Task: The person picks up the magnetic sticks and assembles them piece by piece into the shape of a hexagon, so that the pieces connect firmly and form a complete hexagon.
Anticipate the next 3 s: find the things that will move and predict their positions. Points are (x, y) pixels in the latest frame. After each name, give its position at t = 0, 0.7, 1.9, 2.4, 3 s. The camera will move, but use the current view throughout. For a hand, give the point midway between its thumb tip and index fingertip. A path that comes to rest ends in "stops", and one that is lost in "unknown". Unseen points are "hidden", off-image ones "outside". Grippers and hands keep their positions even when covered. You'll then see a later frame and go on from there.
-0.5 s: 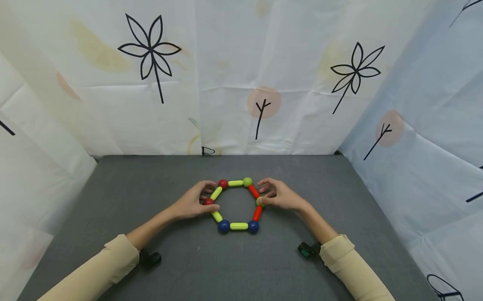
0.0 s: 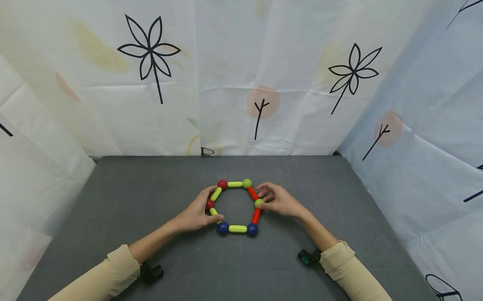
left hand: (218, 200) (222, 185) (222, 183) (218, 194) (219, 197)
right hand: (256, 199) (253, 193) (247, 185) (257, 195) (260, 198)

